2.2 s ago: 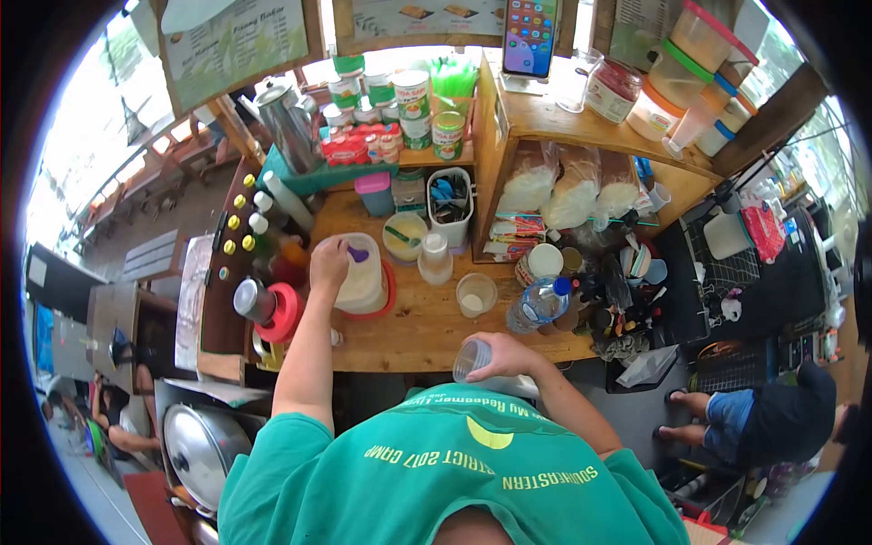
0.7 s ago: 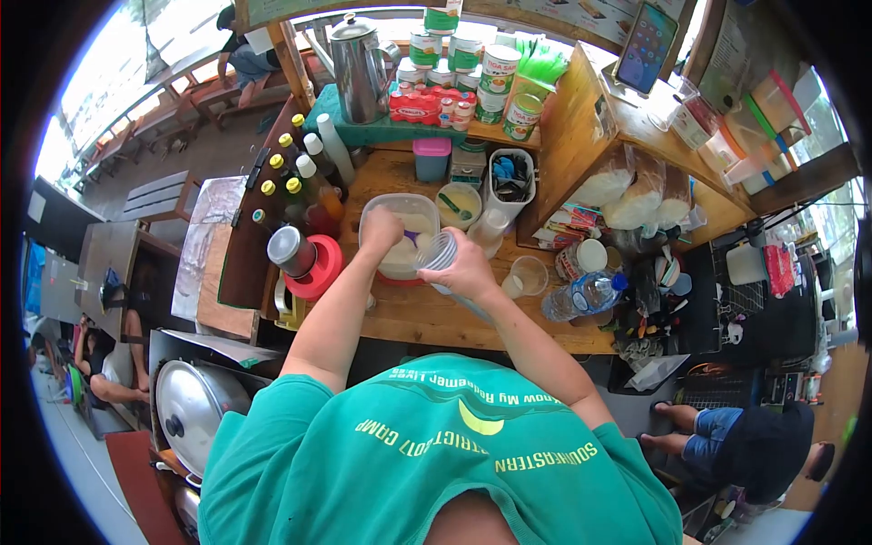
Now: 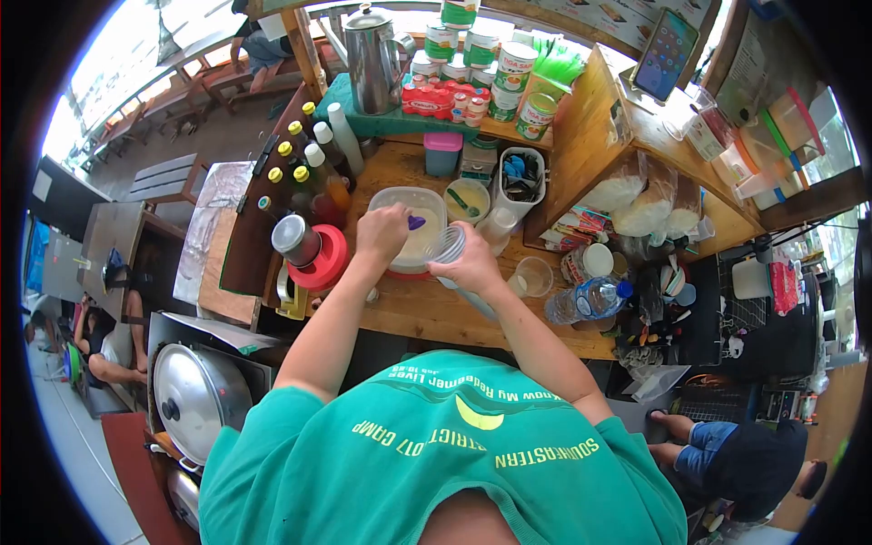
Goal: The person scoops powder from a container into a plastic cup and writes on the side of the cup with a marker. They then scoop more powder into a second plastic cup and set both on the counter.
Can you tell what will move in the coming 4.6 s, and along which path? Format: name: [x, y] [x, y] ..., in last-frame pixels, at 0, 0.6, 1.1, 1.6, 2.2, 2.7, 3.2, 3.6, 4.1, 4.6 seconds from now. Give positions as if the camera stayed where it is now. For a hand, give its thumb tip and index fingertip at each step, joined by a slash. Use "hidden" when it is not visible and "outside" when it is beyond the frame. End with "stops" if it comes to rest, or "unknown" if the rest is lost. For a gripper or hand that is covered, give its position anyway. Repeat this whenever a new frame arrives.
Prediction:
purple plastic scoop: [414, 222] [405, 229] [444, 256] [418, 246] stops
stack of clear plastic cups: [452, 253] [451, 255] [457, 258] [492, 315] [551, 343] [551, 355] [552, 353] [546, 352] [521, 347] [499, 350]
clear plastic cup: hidden hidden hidden hidden [535, 324] [540, 300] [546, 261] [535, 277] stops
left hand: [410, 209]/[408, 208] [390, 211]/[382, 221] [429, 255]/[431, 248] [420, 232]/[406, 226] [546, 326]/[544, 320] [561, 279]/[557, 282] [562, 285]/[558, 283] [513, 266]/[520, 253] [402, 250]/[392, 242] [403, 241]/[402, 234]
right hand: [429, 265]/[452, 223] [431, 262]/[455, 222] [433, 268]/[458, 226] [481, 323]/[492, 277] [545, 345]/[541, 310] [547, 358]/[544, 323] [547, 359]/[543, 322] [540, 358]/[535, 322] [514, 355]/[509, 318] [490, 355]/[485, 318]

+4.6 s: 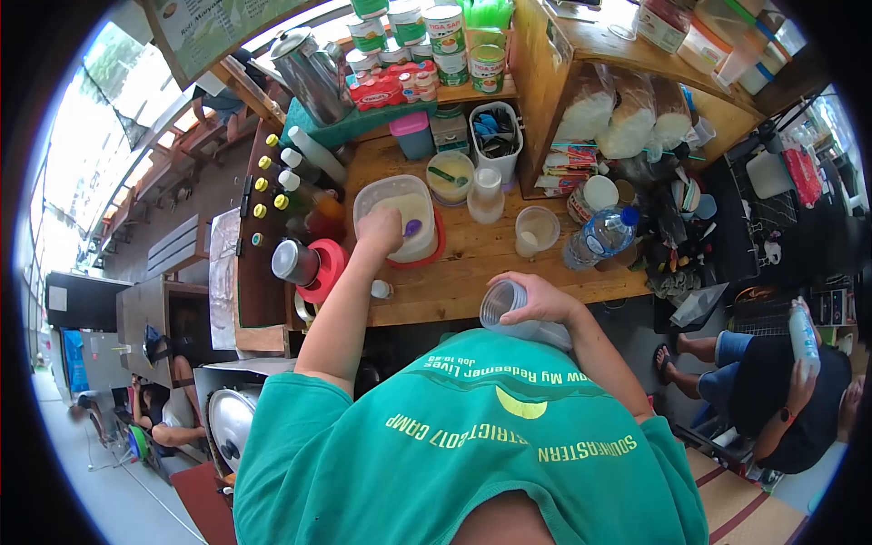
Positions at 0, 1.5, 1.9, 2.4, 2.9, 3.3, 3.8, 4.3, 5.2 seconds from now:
purple plastic scoop: [411, 228] [418, 230] [409, 230] [398, 230] [398, 230] [398, 230] [402, 226] [406, 222] [408, 208]
stack of clear plastic cups: [512, 313] [434, 237] [457, 255] [549, 327] [551, 374] [519, 391] [488, 346] [452, 327] [490, 350]
water bottle with blue cap: [599, 238] [599, 238] [599, 238] [604, 254] [535, 286] [480, 270] [472, 258] stops
left hand: [394, 231]/[392, 225] [391, 227]/[394, 226] [407, 208]/[401, 191] [638, 241]/[632, 222] [561, 268]/[554, 249] [496, 257]/[479, 242] [414, 210]/[402, 194] [392, 222]/[395, 220] [399, 212]/[397, 212]
right hand: [502, 321]/[492, 284] [412, 250]/[434, 203] [444, 274]/[460, 221] [527, 344]/[568, 301] [532, 393]/[566, 343] [506, 410]/[530, 358] [475, 366]/[502, 314] [444, 350]/[458, 293] [463, 377]/[503, 317]

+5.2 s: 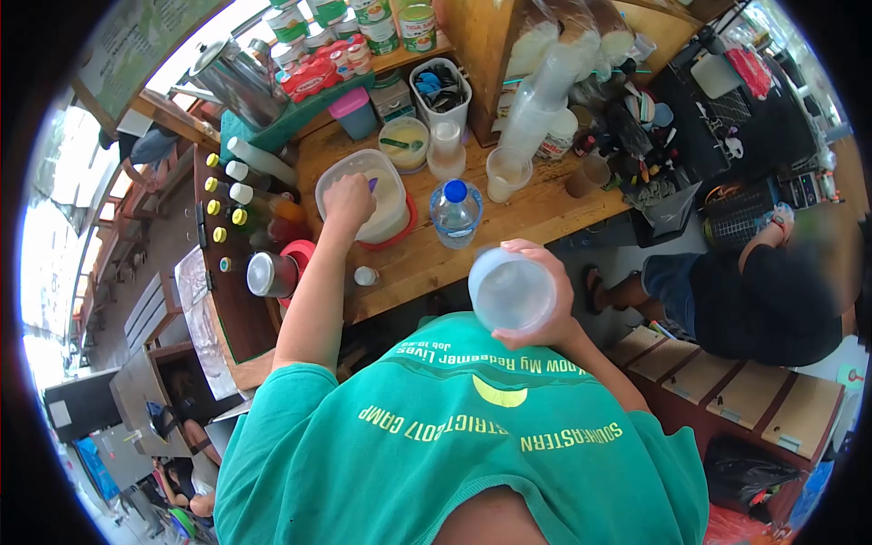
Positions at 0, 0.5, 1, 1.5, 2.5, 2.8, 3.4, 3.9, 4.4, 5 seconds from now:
purple plastic scoop: [372, 184] [369, 190] [366, 196] [371, 184] [377, 221] [377, 212] [342, 200] stops
square plastic tub of powder: [371, 198] [371, 198] [371, 198] [371, 198] [371, 198] [371, 198] [353, 193] [339, 181] [350, 184] [350, 184]
stack of clear plastic cups: [514, 292] [441, 281] [391, 244] [393, 238] [398, 240] [392, 246] [442, 293] [514, 292] [612, 294] [689, 314]
water bottle with blue cap: [455, 213] [455, 213] [455, 213] [455, 213] [455, 213] [455, 213] [455, 213] [455, 213] [468, 215] [569, 237]
left hand: [364, 190]/[362, 191] [379, 186]/[379, 189] [348, 192]/[350, 196] [353, 193]/[355, 187] [350, 221]/[352, 220] [352, 224]/[352, 216] [412, 205]/[396, 167] [392, 177]/[378, 142] [485, 194]/[471, 177] [601, 219]/[591, 209]
right hand: [493, 329]/[519, 251] [436, 314]/[447, 232] [369, 256]/[394, 204] [368, 250]/[395, 202] [370, 251]/[401, 202] [370, 261]/[396, 207] [439, 325]/[439, 251] [504, 322]/[520, 251] [602, 319]/[621, 259] [676, 329]/[700, 291]

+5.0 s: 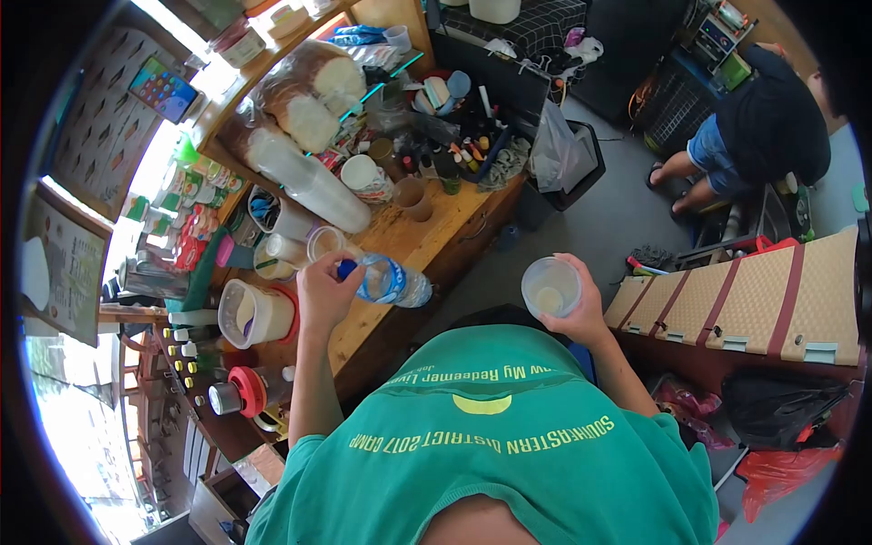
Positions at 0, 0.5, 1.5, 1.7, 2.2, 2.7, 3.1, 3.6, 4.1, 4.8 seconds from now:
purple plastic scoop: [248, 324] [248, 324] [248, 324] [248, 324] [248, 324] [248, 324] [254, 310] [253, 300] [239, 316] [253, 307]
stack of clear plastic cups: [552, 289] [563, 283] [420, 301] [405, 302] [385, 311] [370, 319] [341, 329] [317, 330] [253, 310] [255, 310]
water bottle with blue cap: [387, 281] [403, 228] [396, 225] stops
clear plastic cup: hidden hidden [314, 283] [266, 258] [318, 251] stops
left hand: [360, 266]/[352, 261] [390, 203]/[376, 196] [289, 305]/[285, 308] [256, 281]/[251, 285] [321, 268]/[318, 266] [248, 291]/[248, 289] [239, 316]/[241, 314] [242, 309]/[246, 308] [231, 323]/[233, 317] [246, 313]/[249, 307]
right hand: [541, 314]/[556, 254] [554, 308]/[569, 249] [415, 315]/[391, 281] [407, 326]/[378, 285] [393, 340]/[364, 287] [379, 347]/[353, 296] [351, 353]/[325, 307] [319, 350]/[302, 312] [245, 328]/[244, 287] [249, 327]/[246, 286]

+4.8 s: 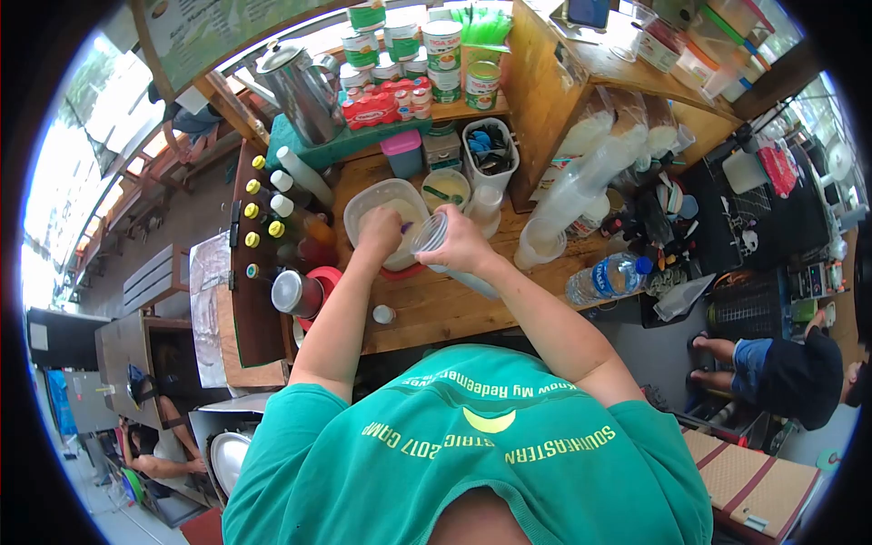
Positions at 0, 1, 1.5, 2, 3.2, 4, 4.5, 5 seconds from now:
purple plastic scoop: [406, 226] [398, 216] [399, 227] [416, 247] [384, 239] stops
stack of clear plastic cups: [437, 241] [437, 245] [442, 249] [436, 247] [546, 335] [595, 364] [617, 343] [557, 345]
clear plastic cup: hidden hidden hidden hidden [538, 308] [545, 225] [547, 241] [547, 241]
left hand: [389, 223]/[394, 220] [386, 216]/[387, 212] [387, 220]/[386, 218] [395, 245]/[404, 238] [528, 344]/[525, 337] [568, 245]/[562, 239] [601, 363]/[604, 352] [540, 372]/[542, 360]
right hand: [419, 254]/[439, 207] [416, 257]/[437, 209] [422, 259]/[446, 213] [412, 257]/[432, 208] [557, 339]/[525, 295] [595, 386]/[584, 333] [610, 358]/[603, 308] [553, 364]/[536, 320]

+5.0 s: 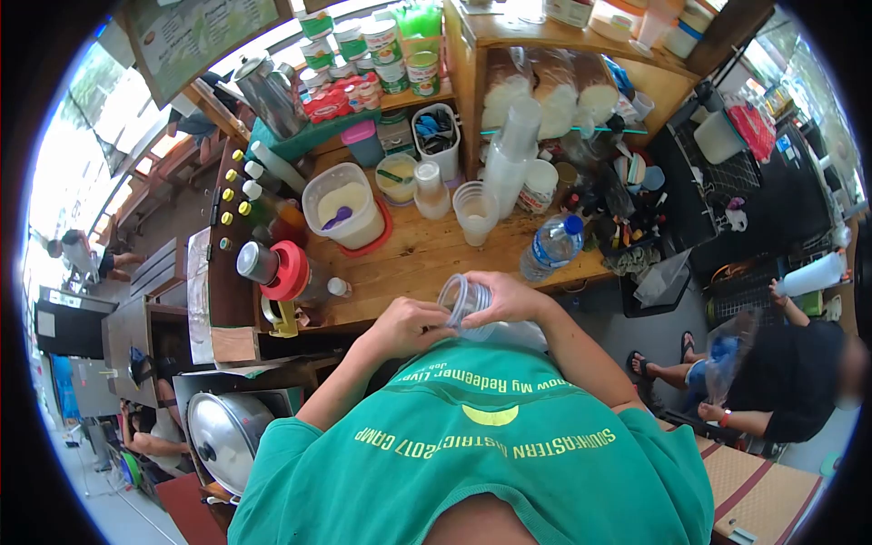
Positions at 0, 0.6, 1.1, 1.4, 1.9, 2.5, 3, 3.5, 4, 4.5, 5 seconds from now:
stack of clear plastic cups: [474, 307] [472, 305] [478, 299] [453, 276] [378, 275] [344, 294] [359, 159] outside [471, 50] [458, 65] [458, 65]
clear plastic cup with powder: [476, 215] [476, 211] [389, 248] [378, 255] stops
clear plastic cup: [476, 208] [475, 205] [387, 246] [375, 253] stops
empty clear plastic cup: hidden hidden hidden hidden [356, 260] [284, 225] [278, 222] [276, 238] [289, 240] [389, 284] [479, 296]
left hand: [448, 330]/[451, 318] [474, 230]/[467, 210] [394, 269]/[378, 258] [380, 282]/[364, 250] [336, 271]/[339, 274] [238, 231]/[250, 235] [236, 229]/[247, 234] [237, 245]/[247, 248] [246, 247]/[256, 252] [338, 270]/[349, 278] [457, 298]/[456, 295]
right hand: [466, 324]/[455, 282] [476, 324]/[467, 287] [478, 313]/[474, 278] [448, 283]/[449, 252] [375, 286]/[378, 248] [358, 320]/[371, 259] [384, 233]/[404, 83] [451, 40]/[427, 15] [441, 109]/[438, 98] [408, 255]/[420, 230] [476, 335]/[483, 295]

